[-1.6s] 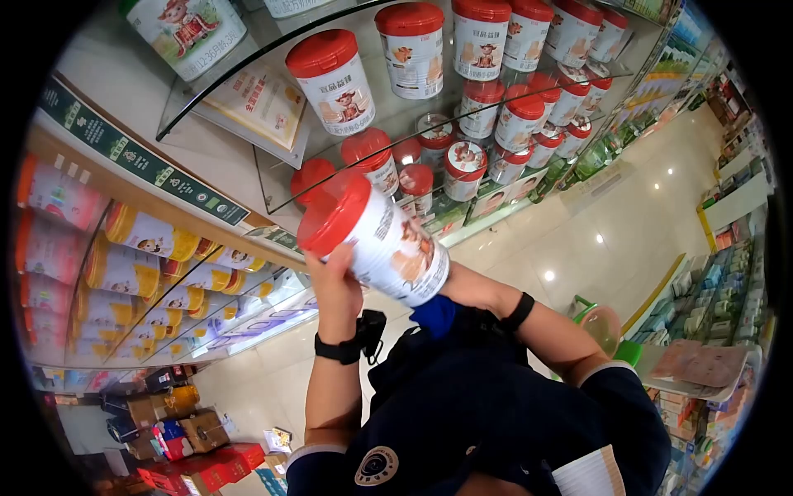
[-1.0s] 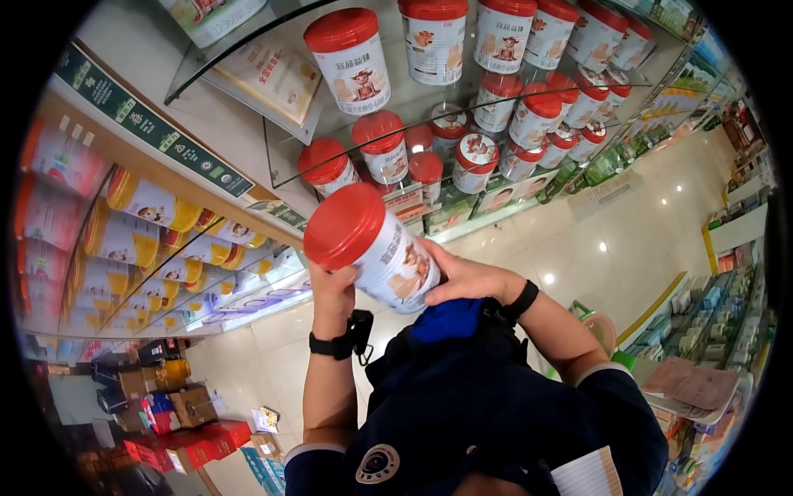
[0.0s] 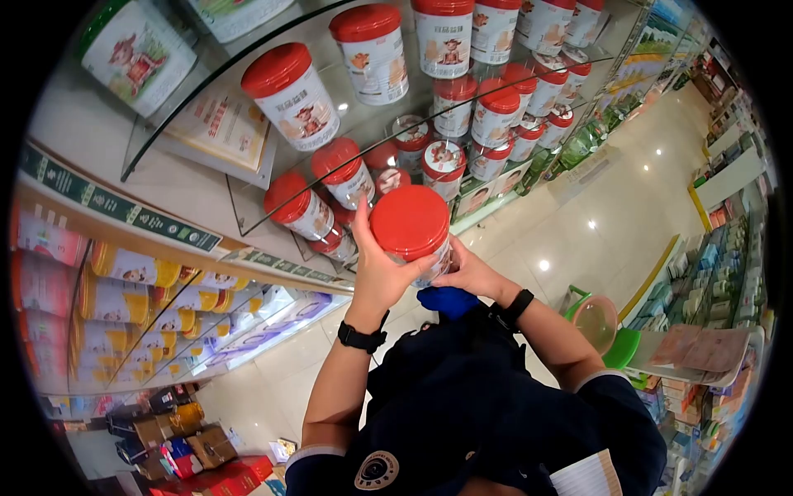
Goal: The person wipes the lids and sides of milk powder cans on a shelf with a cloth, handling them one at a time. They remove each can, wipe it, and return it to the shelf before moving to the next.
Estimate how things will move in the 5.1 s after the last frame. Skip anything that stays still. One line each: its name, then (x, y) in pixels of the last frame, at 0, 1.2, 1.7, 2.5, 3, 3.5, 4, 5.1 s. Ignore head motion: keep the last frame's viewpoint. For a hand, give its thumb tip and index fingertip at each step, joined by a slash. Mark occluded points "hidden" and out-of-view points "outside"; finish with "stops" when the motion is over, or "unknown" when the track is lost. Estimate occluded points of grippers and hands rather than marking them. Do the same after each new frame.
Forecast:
blue cloth: (449, 301) (476, 217) (475, 187) (430, 158) (475, 155) (550, 200) (547, 199) (532, 190)
white milk powder can with red lid: (413, 234) (398, 143) stops
white milk powder can with red lid: (454, 105) (454, 105) (454, 105) (454, 105) (454, 105) (455, 92) (449, 100) (445, 133)
left hand: (436, 258)/(368, 197) (413, 146)/(373, 114) (413, 145)/(374, 118) (436, 201)/(423, 185) (471, 138)/(446, 110) (474, 90)/(453, 64) (475, 95)/(450, 69) (474, 132)/(421, 110)
right hand: (435, 284)/(433, 230) (461, 197)/(455, 187) (471, 155)/(459, 166) (423, 156)/(418, 136) (491, 171)/(481, 151) (558, 209)/(556, 189) (553, 207)/(554, 187) (537, 196)/(536, 174)

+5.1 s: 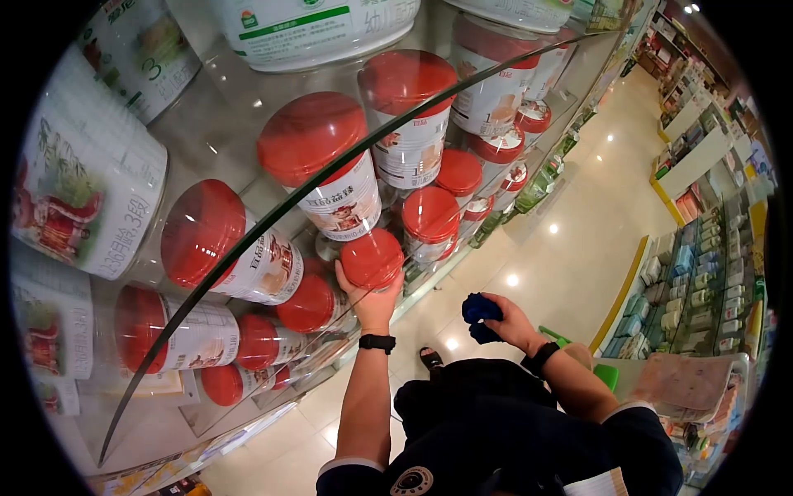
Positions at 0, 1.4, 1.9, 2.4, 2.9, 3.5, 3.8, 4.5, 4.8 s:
blue cloth: (481, 316) (461, 452) outside (503, 463) outside (476, 490) outside (423, 463) (434, 401)
white milk powder can with red lid: (372, 263) (387, 450) (323, 460) (402, 455) (376, 474) outside (406, 495) (347, 483) (340, 472)
left hand: (403, 275)/(333, 263) (402, 494)/(356, 449) outside/(266, 483) outside/(356, 492) outside outside outside outside outside/(293, 490)
right hand: (487, 324)/(485, 295) (479, 444)/(461, 426) outside (508, 466)/(491, 434) outside/(454, 481) (484, 486)/(450, 464) (465, 495)/(433, 471) (430, 462)/(408, 439) (436, 390)/(426, 383)

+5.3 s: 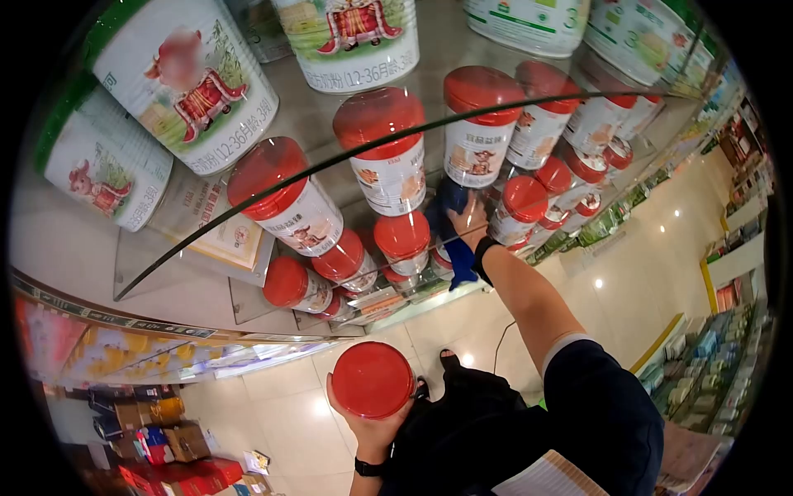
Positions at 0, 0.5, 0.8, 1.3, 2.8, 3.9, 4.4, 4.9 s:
blue cloth: (455, 229) (462, 228) (470, 249) (530, 320) (586, 294) (577, 283) (591, 294) (592, 292)
white milk powder can with red lid: (373, 381) (399, 373) (428, 347) (461, 318) (466, 212) stops
white milk powder can with red lid: (518, 208) (518, 208) (518, 208) (518, 208) (518, 208) (518, 208) (512, 206) (520, 233)
left hand: (415, 399)/(328, 374) (440, 387)/(351, 372) (466, 367)/(389, 339) (485, 339)/(434, 295) (492, 215)/(438, 204) (528, 254)/(493, 232) (542, 220)/(498, 187) (551, 246)/(514, 211)
right hand: (448, 211)/(467, 189) (448, 232)/(452, 211) (473, 264)/(461, 246) (548, 313)/(535, 297) (602, 292)/(592, 275) (590, 281)/(577, 265) (603, 293)/(592, 276) (603, 290)/(592, 273)

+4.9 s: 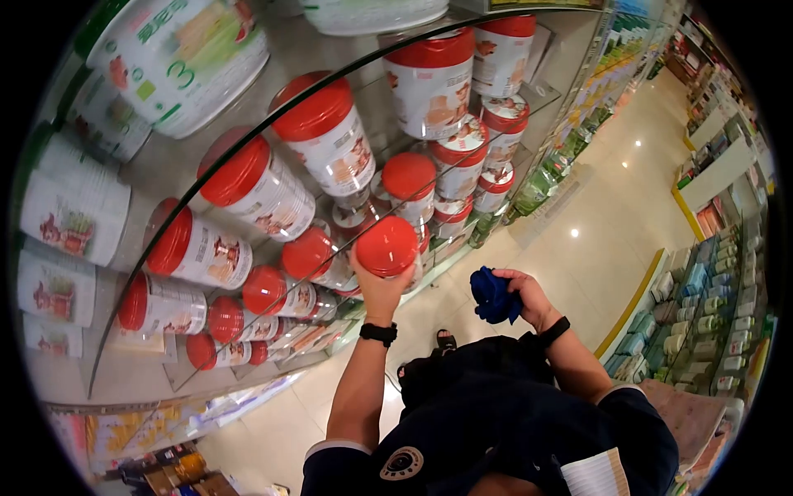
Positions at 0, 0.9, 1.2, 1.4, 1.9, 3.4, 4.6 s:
blue cloth: (494, 295) (384, 311) (430, 302) (413, 297) (410, 324) (506, 282) (522, 290)
white milk powder can with red lid: (389, 252) (386, 328) (372, 314) (362, 306) (355, 313) (360, 217) (362, 220)
white milk powder can with red lid: (410, 187) (410, 187) (410, 187) (410, 187) (410, 187) (410, 187) (426, 196)
left hand: (413, 265)/(358, 240) (417, 341)/(382, 294) (388, 339)/(333, 292) (373, 336)/(319, 288) (386, 349)/(306, 302) (385, 218)/(331, 220) (452, 207)/(399, 185)
right hand: (509, 290)/(492, 273) (389, 303)/(380, 277) (445, 271)/(429, 269) (411, 278)/(397, 273) (405, 292)/(380, 296) (522, 259)/(503, 264) (538, 266)/(520, 272)

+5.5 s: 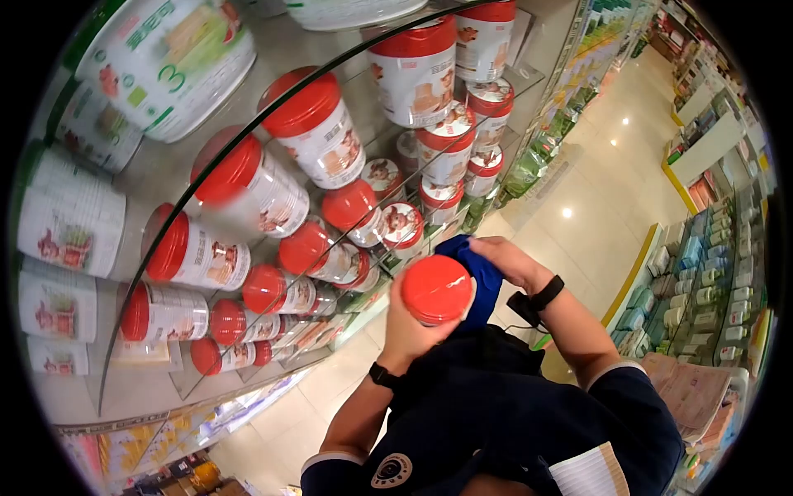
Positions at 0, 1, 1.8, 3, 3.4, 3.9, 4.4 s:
blue cloth: (475, 275) (449, 306) (384, 157) (498, 167) (491, 213) (510, 129) (508, 177)
white milk powder can with red lid: (437, 293) (375, 306) (360, 330) (429, 273) (457, 238) (475, 223) (451, 205)
left hand: (458, 320)/(409, 267) (401, 329)/(323, 299) (381, 341)/(308, 333) (449, 289)/(381, 268) (480, 249)/(411, 240) (493, 231)/(434, 219) (477, 206)/(418, 204)
right hand: (471, 237)/(459, 250) (448, 269)/(432, 281) (384, 175)/(385, 153) (476, 172)/(472, 155) (498, 205)/(488, 197) (506, 138)/(508, 119) (519, 175)/(512, 159)

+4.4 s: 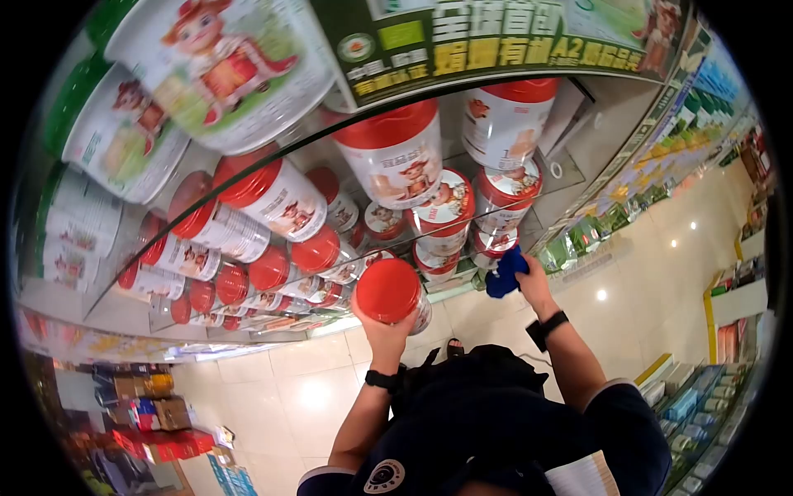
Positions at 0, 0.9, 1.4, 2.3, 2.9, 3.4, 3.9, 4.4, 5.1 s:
blue cloth: (506, 272) (515, 315) (519, 311) (509, 318) (510, 314) (481, 313) (499, 319) (487, 319) (479, 316)
white milk powder can with red lid: (326, 254) (326, 254) (326, 254) (326, 254) (326, 254) (322, 248) (341, 251) (351, 249) (352, 251)
white milk powder can with red lid: (393, 296) (372, 235) (374, 209) (368, 193) stops
left hand: (418, 308)/(360, 283) (398, 242)/(346, 229) (397, 214)/(349, 207) (390, 202)/(343, 198) (372, 284)/(335, 285) (336, 252)/(283, 245) (356, 260)/(310, 239) (367, 259)/(325, 233) (365, 263)/(318, 239)
right hand: (517, 274)/(519, 254) (528, 316)/(531, 294) (532, 314)/(535, 292) (527, 320)/(527, 300) (520, 316)/(519, 296) (500, 311)/(500, 291) (507, 324)/(512, 303) (499, 324)/(504, 303) (494, 316)/(497, 297)

